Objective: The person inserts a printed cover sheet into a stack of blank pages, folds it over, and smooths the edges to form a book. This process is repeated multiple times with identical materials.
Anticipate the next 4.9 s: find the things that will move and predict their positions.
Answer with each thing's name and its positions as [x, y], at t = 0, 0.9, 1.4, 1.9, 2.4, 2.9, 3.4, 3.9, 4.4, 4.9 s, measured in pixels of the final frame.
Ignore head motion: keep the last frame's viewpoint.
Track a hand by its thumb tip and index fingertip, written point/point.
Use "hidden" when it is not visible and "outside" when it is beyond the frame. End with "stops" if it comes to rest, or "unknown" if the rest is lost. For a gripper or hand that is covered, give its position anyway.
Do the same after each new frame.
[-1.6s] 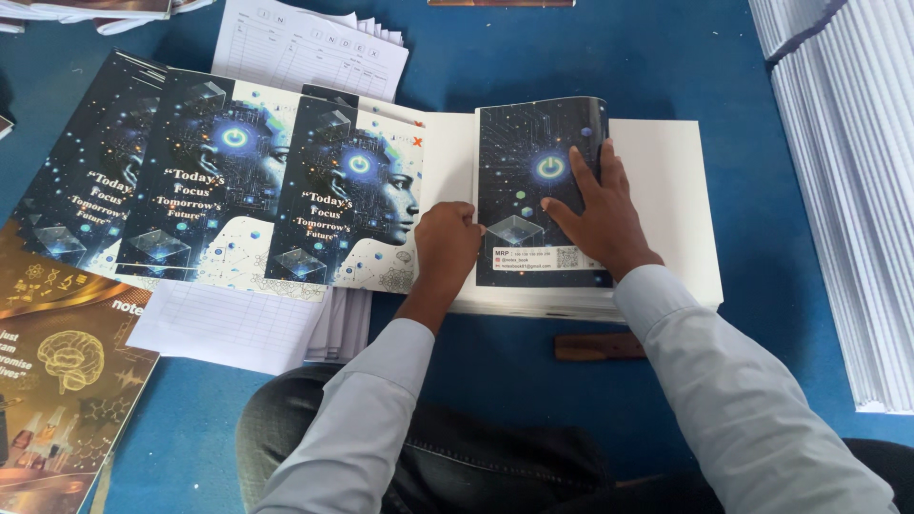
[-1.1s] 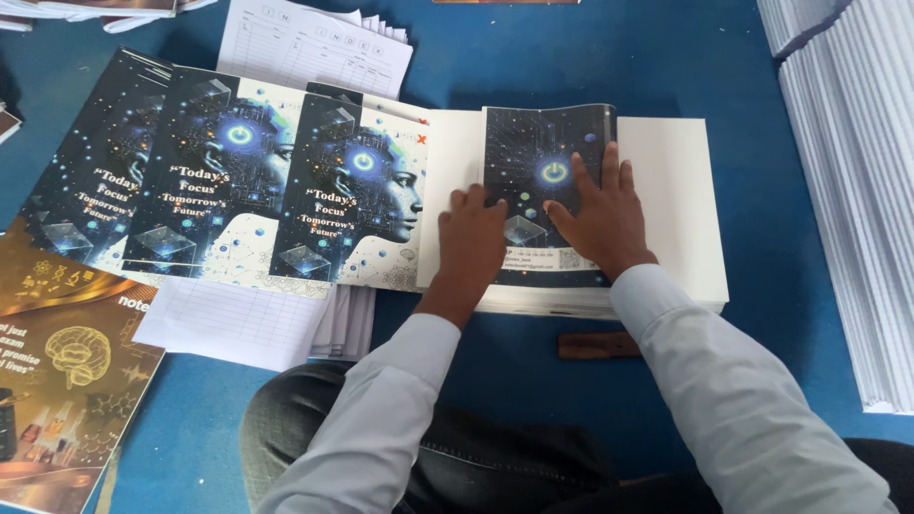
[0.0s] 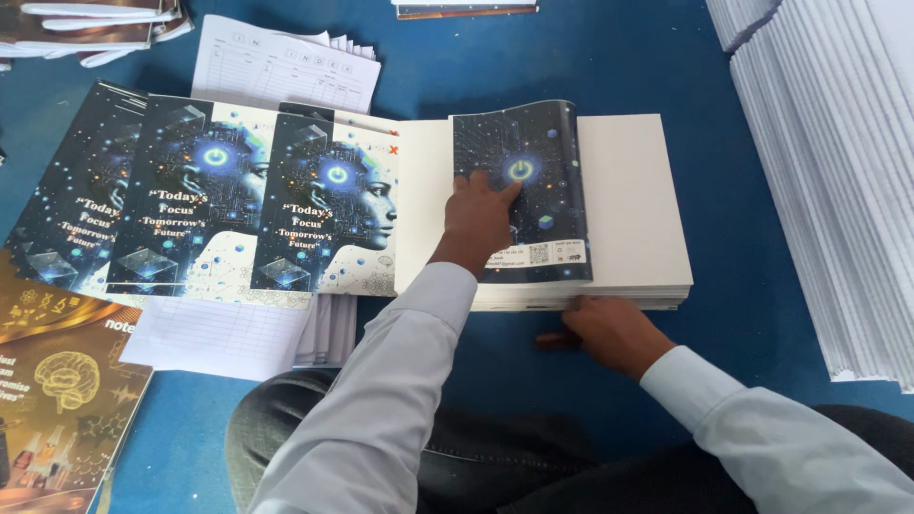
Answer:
brown wooden creasing block: [574, 340] [583, 227] [572, 136] [572, 107] [574, 184] [581, 258] [594, 340] stops
printed notebook cover sheet: [518, 193] [522, 191] [524, 197] [518, 195] [524, 192] [522, 191] [525, 192] [527, 176] [486, 111] [280, 184]
printed notebook cover sheet: [621, 200] [621, 200] [621, 200] [621, 200] [621, 200] [621, 200] [621, 200] [621, 200] [621, 200] [551, 200]
left hand: [502, 231]/[518, 184] [510, 231]/[518, 189] [509, 228]/[517, 189] [501, 231]/[513, 185] [509, 229]/[515, 189] [504, 226]/[518, 187] [503, 228]/[517, 187] [589, 213]/[528, 189] [483, 158]/[473, 127] [213, 209]/[193, 168]
right hand: [583, 336]/[573, 323] [591, 236]/[574, 208] [583, 146]/[576, 117] [574, 119]/[576, 86] [580, 192]/[569, 167] [589, 270]/[573, 240] [589, 276]/[593, 267] [582, 233]/[574, 230] [602, 214]/[575, 211] [630, 238]/[679, 220]

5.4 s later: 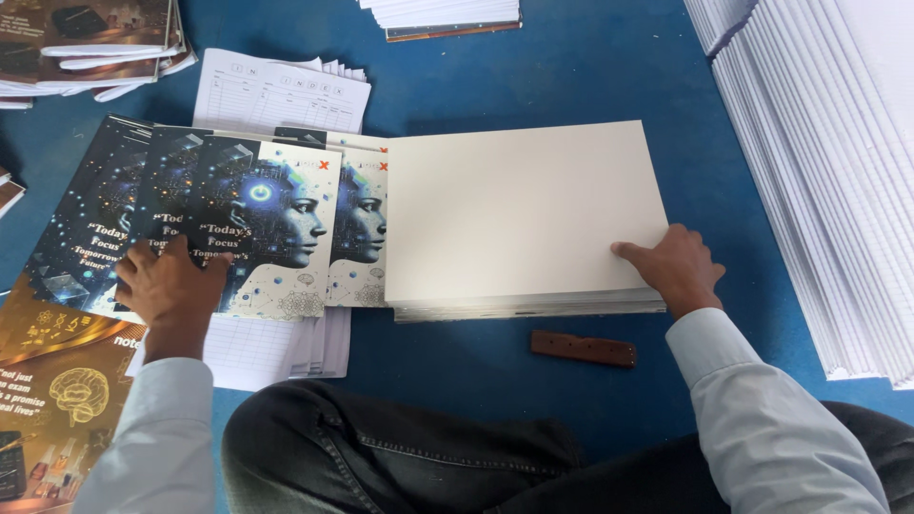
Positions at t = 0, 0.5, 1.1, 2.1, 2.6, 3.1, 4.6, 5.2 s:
printed notebook cover sheet: [524, 211] [531, 206] [549, 204] [547, 198] [527, 178] [502, 178] [510, 201] [509, 205]
left hand: [228, 260]/[187, 245] [374, 227]/[354, 214] [413, 236]/[406, 225] [445, 234]/[432, 220] [456, 224]/[448, 228] [465, 206]/[459, 230] [453, 228]/[434, 205] [452, 229]/[434, 207]
right hand: [613, 249]/[660, 244] [670, 207]/[674, 209] [701, 197]/[697, 197] [632, 167]/[621, 169] [526, 215]/[529, 215] [486, 226]/[503, 221] [508, 213]/[542, 167] [509, 213]/[544, 170]

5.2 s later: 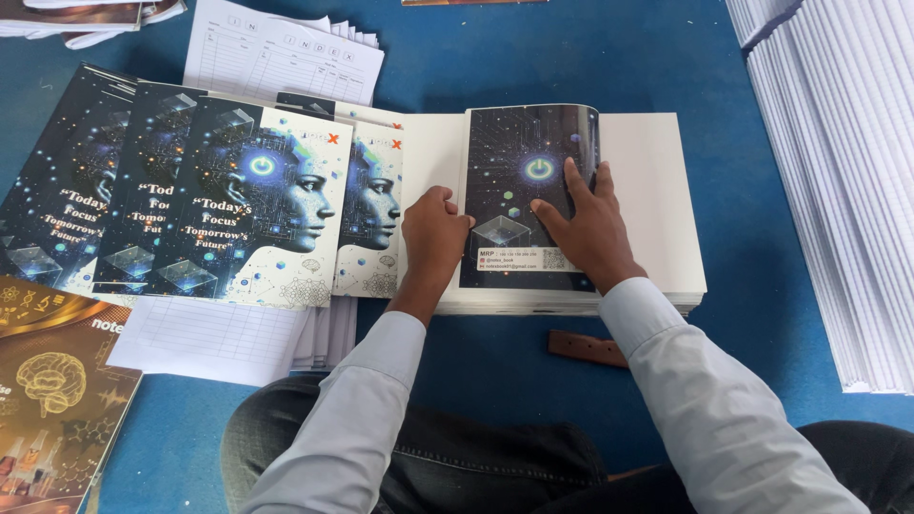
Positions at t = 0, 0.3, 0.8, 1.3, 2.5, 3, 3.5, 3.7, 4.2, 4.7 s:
brown wooden creasing block: [591, 348] [591, 348] [591, 348] [591, 348] [578, 340] [583, 256] [589, 174] [586, 138] [590, 104] [593, 214]
left hand: [469, 220]/[450, 195] [468, 219]/[450, 194] [469, 217]/[453, 193] [475, 213]/[481, 202] [509, 235]/[525, 181] [516, 264]/[519, 181] stops
right hand: [533, 206]/[570, 162] [532, 206]/[570, 163] [532, 209]/[567, 162] [532, 209]/[565, 165] [603, 340]/[598, 334] [592, 269]/[578, 237] [596, 189]/[588, 161] [593, 156]/[591, 124] [592, 123]/[602, 94] [599, 228]/[587, 200]

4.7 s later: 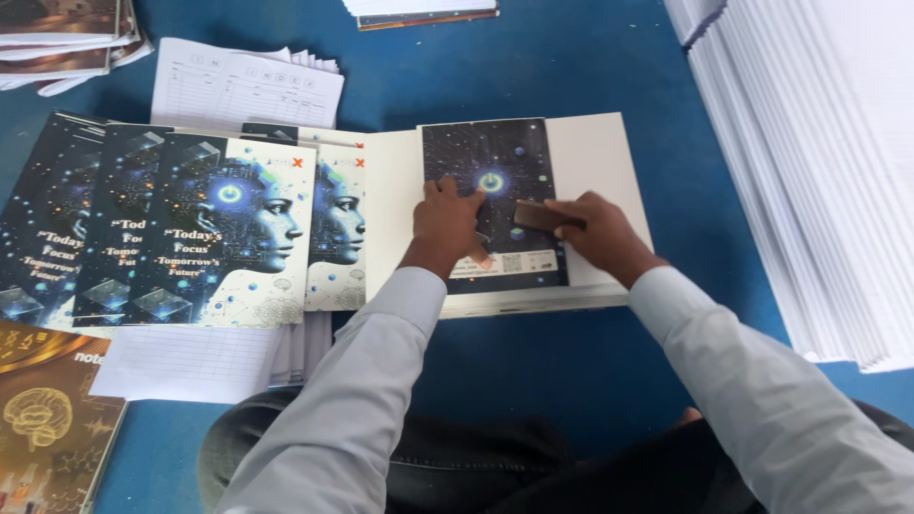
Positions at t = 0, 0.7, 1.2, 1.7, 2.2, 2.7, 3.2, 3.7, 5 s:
brown wooden creasing block: [550, 218] [577, 350] stops
printed notebook cover sheet: [491, 204] [491, 203] [496, 197] [482, 168] [353, 176] [197, 210] [191, 224] [295, 206] [295, 206]
printed notebook cover sheet: [593, 164] [593, 164] [593, 164] [593, 164] [593, 164] [516, 209] [514, 211] [518, 211] [539, 196]
left hand: [483, 272]/[481, 191] [485, 271]/[479, 188] [539, 245]/[501, 215] [533, 216]/[503, 169] [275, 224]/[271, 178] [113, 277]/[109, 237] [174, 279]/[136, 258] [351, 226]/[331, 211] [433, 245]/[424, 222]
right hand: [559, 231]/[547, 205] [567, 292]/[564, 284] [570, 225]/[562, 249] [596, 209]/[568, 233] [607, 234]/[641, 226] [604, 243]/[647, 236] [602, 246]/[648, 245] [644, 217]/[657, 215] [588, 194]/[583, 175]

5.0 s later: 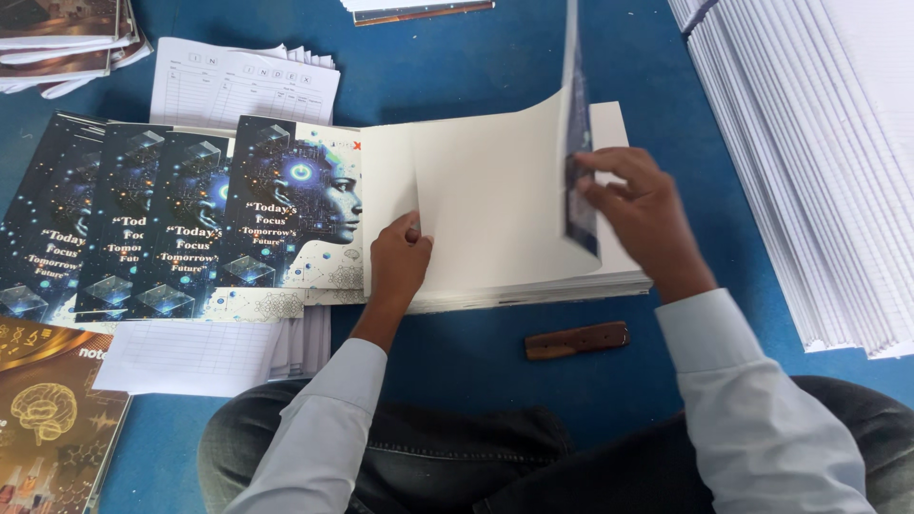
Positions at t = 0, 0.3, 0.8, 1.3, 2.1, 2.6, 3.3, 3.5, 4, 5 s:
brown wooden creasing block: [576, 340] [576, 340] [576, 340] [576, 340] [576, 340] [576, 340] [576, 340] [576, 340] [560, 346] [548, 249]
printed notebook cover sheet: [528, 186] [523, 166] [489, 177] [487, 176] [482, 189] [477, 188] [479, 192] [476, 193] [483, 195] [487, 191]
left hand: [430, 238]/[421, 216] [432, 236]/[423, 219] [454, 215]/[447, 230] [448, 219]/[426, 210] [431, 225]/[410, 205] [428, 226]/[411, 206] [480, 235]/[464, 204] [486, 238]/[466, 199] [484, 241]/[484, 187] [483, 240]/[485, 190]
right hand: [578, 183]/[573, 164] [518, 224]/[542, 162] [481, 238]/[493, 181] [515, 186]/[531, 130] [493, 199]/[511, 149] [490, 201]/[507, 152] [492, 201]/[508, 160] [519, 215]/[532, 201] [562, 339]/[555, 328] [554, 257]/[536, 235]

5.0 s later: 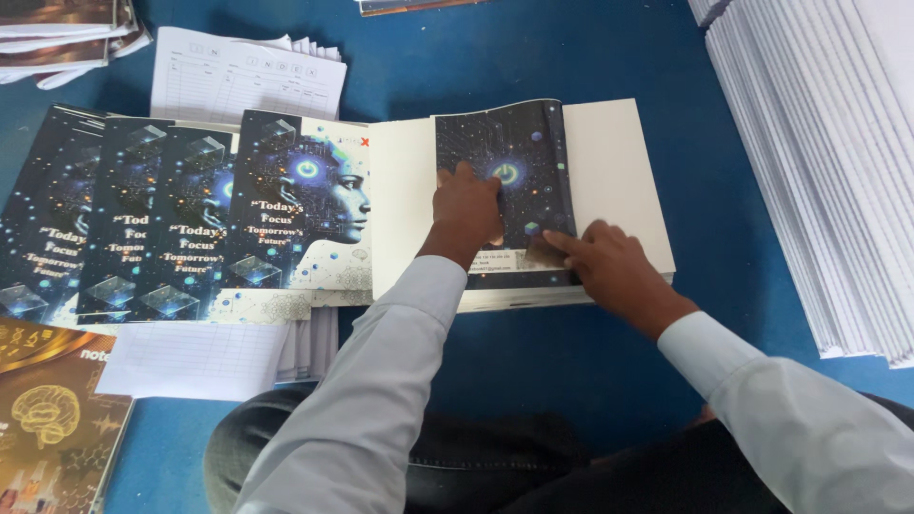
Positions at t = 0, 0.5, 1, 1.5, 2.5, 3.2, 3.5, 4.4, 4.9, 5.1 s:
brown wooden creasing block: [560, 250] [554, 162] [557, 106] [553, 181] [570, 370] stops
printed notebook cover sheet: [504, 194] [506, 198] [506, 200] [505, 197] [507, 198] [510, 181] [451, 149] [193, 221] [194, 231] [191, 234]
printed notebook cover sheet: [611, 178] [611, 178] [611, 178] [611, 178] [611, 178] [611, 178] [611, 178] [517, 203] stops
left hand: [493, 240]/[495, 189] [491, 238]/[492, 192] [490, 227]/[494, 184] [493, 232]/[492, 184] [493, 229]/[492, 186] [577, 199]/[535, 165] [454, 155]/[432, 113] [121, 255]/[120, 216] [210, 230]/[187, 205] [313, 212]/[296, 192]
right hand: [567, 259]/[548, 236] [569, 169]/[553, 146] [566, 112]/[564, 90] [561, 190]/[547, 166] [577, 262]/[590, 243] [593, 227]/[562, 228] [596, 236]/[587, 226] [613, 244]/[659, 233] [620, 237]/[667, 223] [651, 210]/[668, 199]

